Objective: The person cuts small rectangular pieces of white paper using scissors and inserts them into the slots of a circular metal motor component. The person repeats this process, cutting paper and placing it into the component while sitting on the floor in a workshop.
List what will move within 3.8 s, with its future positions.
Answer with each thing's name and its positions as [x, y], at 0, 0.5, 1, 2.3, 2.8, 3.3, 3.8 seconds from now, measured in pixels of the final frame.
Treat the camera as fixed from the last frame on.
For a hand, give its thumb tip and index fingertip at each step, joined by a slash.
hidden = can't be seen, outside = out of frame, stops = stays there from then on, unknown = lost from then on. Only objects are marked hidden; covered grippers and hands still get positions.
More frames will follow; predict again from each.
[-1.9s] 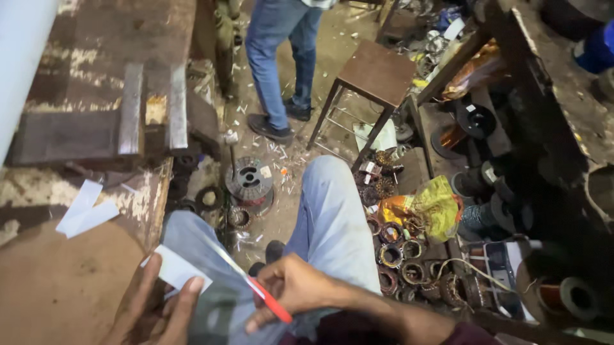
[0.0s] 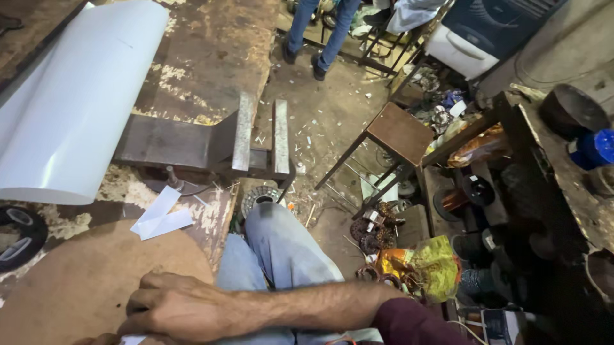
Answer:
small white paper strip: [132, 340] outside outside outside outside outside [208, 319]
left hand: [128, 335]/[125, 329] [125, 339]/[122, 341] outside/[116, 335] outside outside outside outside
right hand: [145, 344]/[129, 332] [155, 343]/[121, 337] outside/[126, 341] outside [160, 344]/outside [162, 332]/[122, 344] [241, 322]/[233, 316]

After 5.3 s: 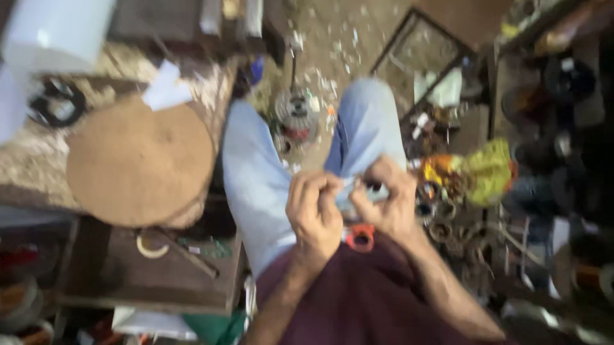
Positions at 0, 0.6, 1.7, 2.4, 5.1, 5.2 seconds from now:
small white paper strip: [349, 183] [365, 205] [354, 199] [305, 180] [278, 133] [276, 139]
left hand: [328, 186]/[334, 185] [343, 194]/[346, 187] [356, 213]/[350, 223] [277, 202]/[278, 189] unknown
right hand: [355, 185]/[362, 184] [398, 186]/[400, 188] [358, 199]/[359, 195] [301, 164]/[299, 154] [281, 136]/[277, 127] [277, 141]/[272, 130]

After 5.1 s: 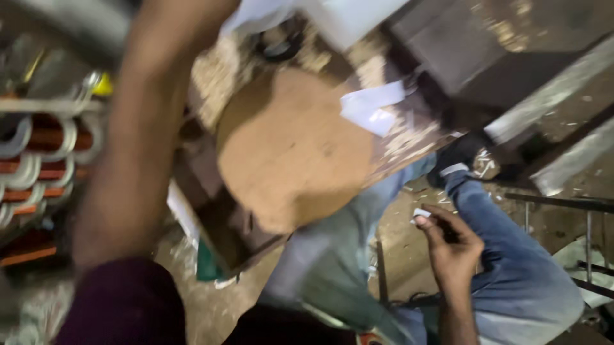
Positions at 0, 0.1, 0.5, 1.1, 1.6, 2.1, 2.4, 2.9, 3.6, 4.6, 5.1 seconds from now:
small white paper strip: [421, 214] [415, 221] [354, 193] [326, 158] [319, 208] [329, 202] [334, 201] [337, 200] [340, 181] [335, 184] [334, 183]
round metal motor stator with four lugs: hidden hidden [288, 170] [291, 149] [344, 194] [343, 185] [348, 186] [349, 184] [351, 193] [347, 208] [347, 196]
right hand: [421, 219]/[426, 208] [414, 225]/[422, 212] [353, 195]/[365, 183] [326, 163]/[338, 154] [346, 206]/[374, 173] [339, 213]/[366, 176] [345, 206]/[372, 177] [351, 203]/[375, 175] [356, 200]/[367, 183] [332, 218]/[365, 189] [350, 195]/[361, 182]

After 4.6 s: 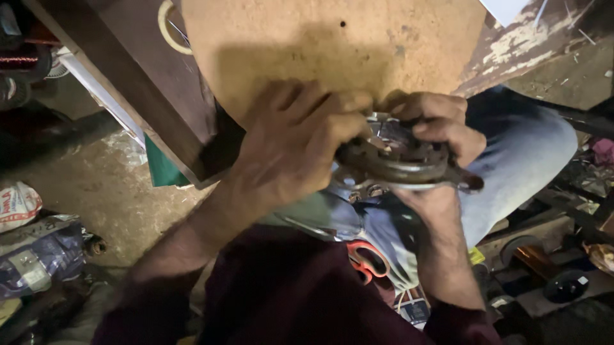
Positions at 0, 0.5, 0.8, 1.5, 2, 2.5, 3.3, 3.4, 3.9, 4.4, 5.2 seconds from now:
small white paper strip: [380, 118] [376, 115] [376, 115] [382, 119] [379, 121] [380, 117] [377, 106] [378, 106] [378, 131] [385, 118] [377, 121]
round metal motor stator with four lugs: [398, 155] [396, 130] [396, 132] [397, 151] [397, 163] [402, 149] [393, 113] [396, 117] [398, 114] [395, 63] [385, 56]
left hand: [366, 142]/[355, 122] [358, 127]/[350, 111] [349, 126]/[350, 108] [370, 141]/[357, 118] [373, 141]/[355, 123] [368, 129]/[353, 110] [374, 132]/[354, 95] [375, 135]/[355, 95] [380, 144]/[357, 101] [370, 111]/[352, 49] [379, 89]/[362, 55]
right hand: [365, 165]/[426, 128] [386, 130]/[418, 116] [385, 131]/[422, 114] [382, 159]/[436, 109] [365, 136]/[402, 116] [385, 143]/[405, 111] [374, 126]/[455, 95] [376, 126]/[455, 102] [385, 136]/[462, 87] [410, 112]/[471, 85] [388, 130]/[400, 130]

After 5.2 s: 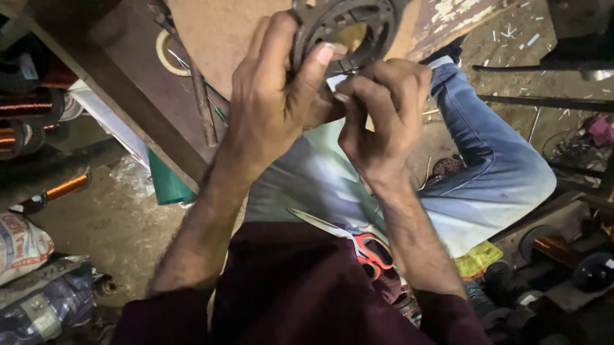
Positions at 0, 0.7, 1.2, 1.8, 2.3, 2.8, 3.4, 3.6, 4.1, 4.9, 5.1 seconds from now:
small white paper strip: [337, 83] [451, 112] [432, 149] [422, 170] [416, 184] [404, 160] [412, 165] [392, 158] [412, 162] [466, 172] [474, 180]
round metal motor stator with four lugs: [347, 33] outside stops
left hand: [327, 49]/[308, 21] [293, 110]/[277, 93] [323, 177]/[320, 145] [450, 160]/[454, 152] [414, 155]/[414, 147] [393, 141]/[387, 134] [400, 144]/[388, 138] [361, 137]/[357, 130] [415, 156]/[426, 153] [471, 179]/[450, 177] [465, 189]/[447, 185]
right hand: [351, 92]/[357, 86] [462, 128]/[471, 117] [432, 151]/[441, 139] [455, 174]/[464, 174] [437, 172]/[442, 169] [441, 177]/[446, 171] [440, 181]/[451, 186] [433, 185]/[446, 186] [439, 194]/[439, 184] [449, 178]/[459, 170] [563, 158]/[561, 160]

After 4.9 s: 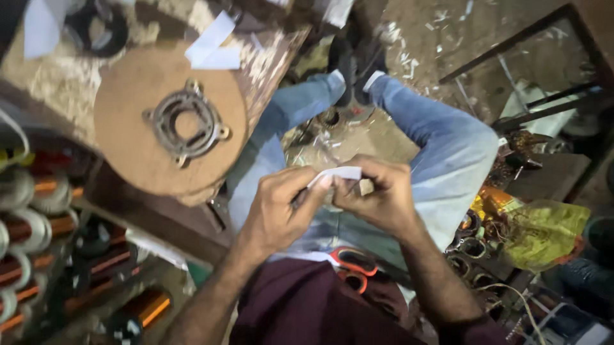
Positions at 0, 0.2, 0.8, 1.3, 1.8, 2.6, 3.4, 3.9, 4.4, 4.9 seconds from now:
small white paper strip: [336, 174] [323, 180] [322, 170] [322, 164] [318, 174] [313, 194] [287, 216] [268, 239] [276, 231] hidden
large curled white paper sheet: [43, 24] [43, 24] [43, 24] [43, 24] [43, 24] [43, 24] [43, 24] [43, 24] [241, 46] [462, 146]
left hand: [324, 180]/[316, 185] [315, 191]/[312, 192] [313, 170]/[308, 162] [311, 166]/[306, 159] [311, 166]/[308, 160] [304, 178]/[308, 165] [280, 222]/[275, 213] [276, 238]/[273, 227] [281, 223]/[280, 215] [344, 201]/[351, 190]
right hand: [338, 182]/[341, 174] [397, 130]/[397, 131] [331, 172]/[330, 160] [336, 167]/[332, 153] [327, 175]/[328, 167] [333, 188]/[331, 180] [312, 204]/[313, 199] [208, 56]/[222, 16] [416, 25]/outside [541, 265]/[566, 240]

